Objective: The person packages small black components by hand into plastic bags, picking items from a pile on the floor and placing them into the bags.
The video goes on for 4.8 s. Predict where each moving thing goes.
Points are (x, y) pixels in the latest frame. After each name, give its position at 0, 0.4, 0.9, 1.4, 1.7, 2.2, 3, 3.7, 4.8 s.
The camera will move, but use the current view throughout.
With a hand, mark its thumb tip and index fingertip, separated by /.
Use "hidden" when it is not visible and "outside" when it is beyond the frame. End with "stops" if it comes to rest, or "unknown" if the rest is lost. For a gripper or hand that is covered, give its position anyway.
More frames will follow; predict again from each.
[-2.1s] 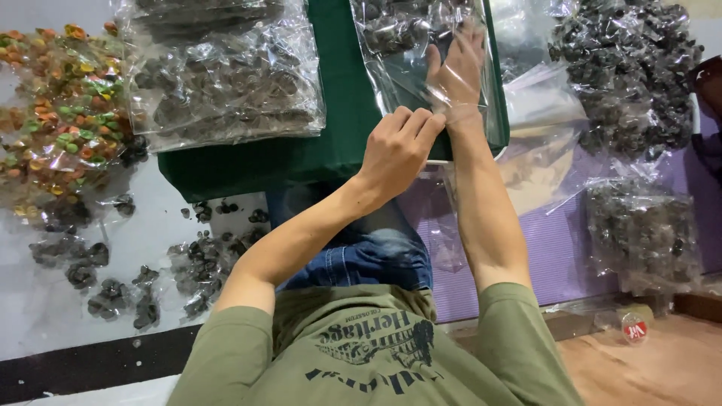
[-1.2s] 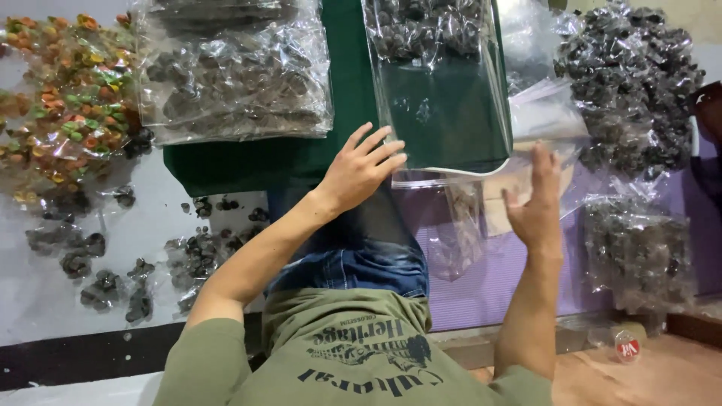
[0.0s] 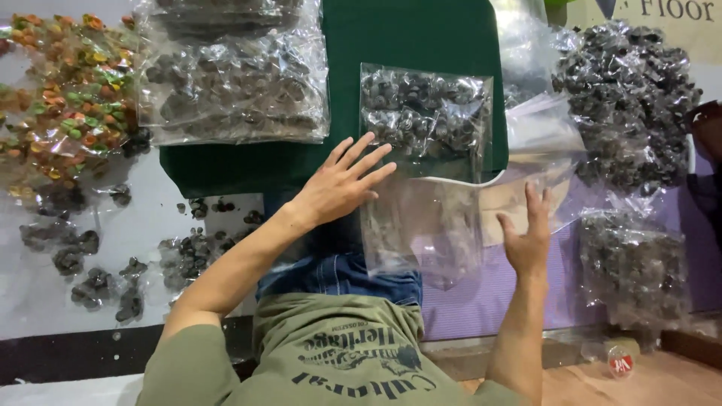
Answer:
clear plastic bag filled with black components: (425, 133) (427, 133) (431, 113) (431, 109) (436, 109) (434, 106) (454, 81) (417, 143) (421, 140)
left hand: (379, 194)/(397, 165) (383, 180)/(388, 161) (377, 122)/(381, 133) (376, 103)/(374, 97) (395, 102)/(365, 69) (385, 73)/(355, 42) (395, 56)/(401, 35) (373, 175)/(375, 167) (377, 174)/(374, 149)
right hand: (495, 216)/(525, 188) (478, 186)/(476, 174) (496, 138)/(498, 146) (488, 119)/(496, 137) (494, 109)/(504, 115) (488, 83)/(502, 75) (523, 76)/(530, 61) (486, 173)/(478, 180) (460, 182)/(476, 156)

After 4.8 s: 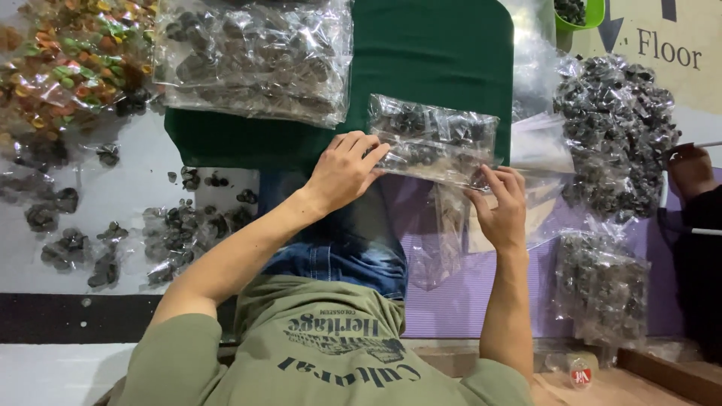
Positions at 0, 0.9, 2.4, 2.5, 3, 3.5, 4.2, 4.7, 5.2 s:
clear plastic bag filled with black components: (433, 141) (457, 170) (239, 16) (237, 17) (243, 16) (248, 17) stops
left hand: (385, 169)/(387, 144) (389, 160)/(394, 150) outside (231, 1)/outside outside (243, 5)/outside (242, 7)/outside stops
right hand: (464, 188)/(483, 165) (515, 174)/(507, 169) (248, 10)/outside (250, 14)/outside (255, 11)/outside (258, 14)/outside (259, 16)/outside stops

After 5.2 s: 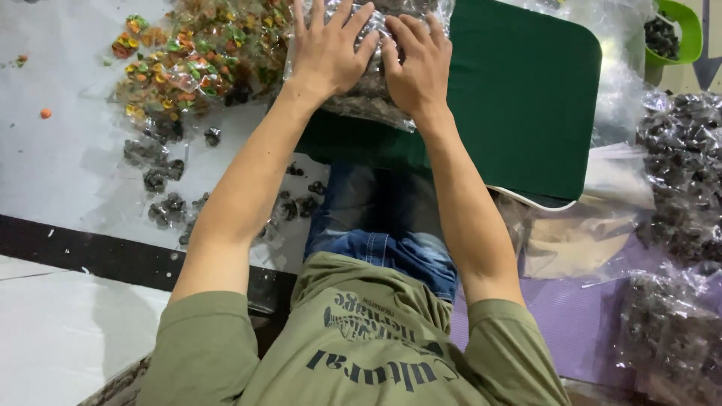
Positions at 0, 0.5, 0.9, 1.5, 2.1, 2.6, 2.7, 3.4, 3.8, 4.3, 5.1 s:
clear plastic bag filled with black components: (368, 45) (368, 53) (369, 51) (368, 48) (366, 87) stops
empty clear plastic bag: hidden hidden hidden hidden hidden hidden hidden (604, 215) (596, 235) (628, 300) (515, 301)
left hand: (374, 34)/(369, 2) (373, 38)/(370, 8) (374, 35)/(371, 8) (373, 37)/outside (394, 183)/(404, 176) (391, 234)/(387, 231) (392, 234)/(388, 231) (396, 235)/(396, 233) (395, 240)/(398, 235) (478, 287)/(496, 254) (469, 260)/(480, 253)
right hand: (386, 41)/(387, 20) (386, 45)/(387, 22) (387, 42)/(388, 19) (382, 43)/(392, 11) (593, 255)/(584, 228) (549, 263)/(560, 264) (562, 239)/(568, 247) (579, 230)/(572, 230) (634, 260)/(617, 263) (719, 334)/(690, 323) (571, 312)/(536, 322)

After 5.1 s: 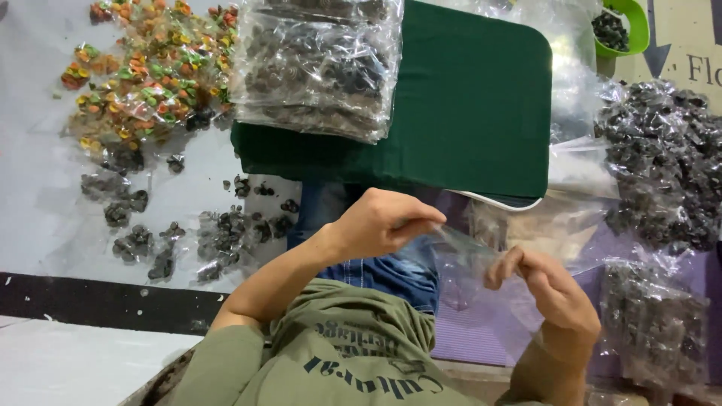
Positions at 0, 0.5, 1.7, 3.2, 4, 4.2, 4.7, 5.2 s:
empty clear plastic bag: (479, 265) (455, 245) (458, 144) (469, 132) (484, 131) (474, 147) (476, 140) (464, 126)
left hand: (430, 229)/(439, 220) (405, 198)/(406, 197) (463, 163)/(437, 166) (468, 222)/(453, 160) (478, 222)/(490, 215) (467, 216)/(483, 219) (479, 199)/(487, 193) (484, 184)/(506, 156)
right hand: (534, 269)/(504, 284) (539, 251)/(527, 240) (469, 188)/(475, 167) (487, 199)/(484, 192) (495, 230)/(474, 206) (471, 230)/(460, 216) (471, 266)/(459, 242) (476, 218)/(482, 195)

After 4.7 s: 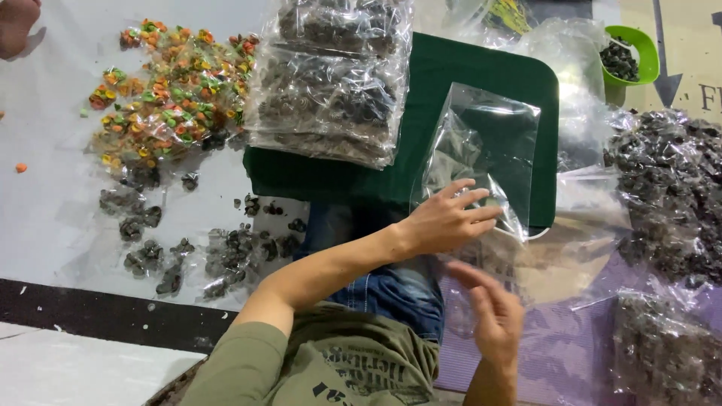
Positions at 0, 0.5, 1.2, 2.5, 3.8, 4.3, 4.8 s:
empty clear plastic bag: (479, 167) (470, 153) (487, 138) (475, 160) (488, 141) (486, 161) (486, 161)
left hand: (481, 225)/(489, 220) (486, 211)/(509, 185) (526, 205)/(543, 192) (502, 226)/(522, 204) (425, 218)/(446, 198) (299, 274)/(302, 270) (126, 269)/(123, 261)
right hand: (472, 292)/(460, 267) (478, 245)/(483, 222) (474, 168)/(487, 139) (457, 145)/(468, 128) (423, 316)/(408, 281) (389, 277)/(376, 268) (380, 268)/(373, 259)

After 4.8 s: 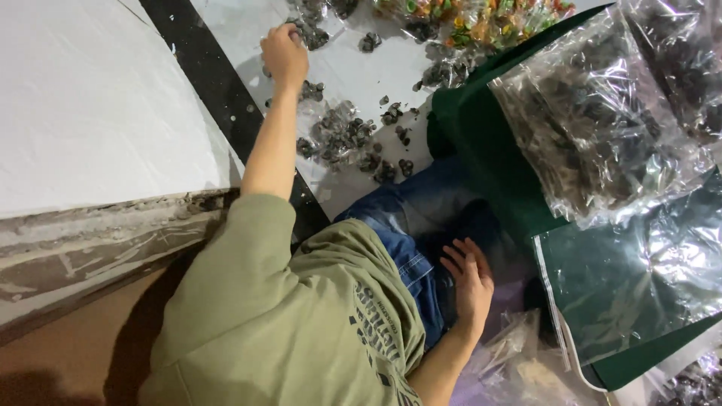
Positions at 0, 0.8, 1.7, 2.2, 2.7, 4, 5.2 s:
small clear packet of black components: hidden outside (342, 13) (436, 1) (510, 298) (492, 312) (486, 310)
left hand: (294, 38)/(297, 29) (321, 15)/outside (350, 12)/outside outside (524, 293)/(542, 293) (494, 296)/(503, 311) (491, 295)/(501, 305)
right hand: (471, 255)/(468, 241) (482, 261)/(477, 247) (482, 263)/(479, 246) (486, 300)/(497, 273) (490, 298)/(493, 285) (499, 310)/(507, 303) (493, 311)/(499, 302)

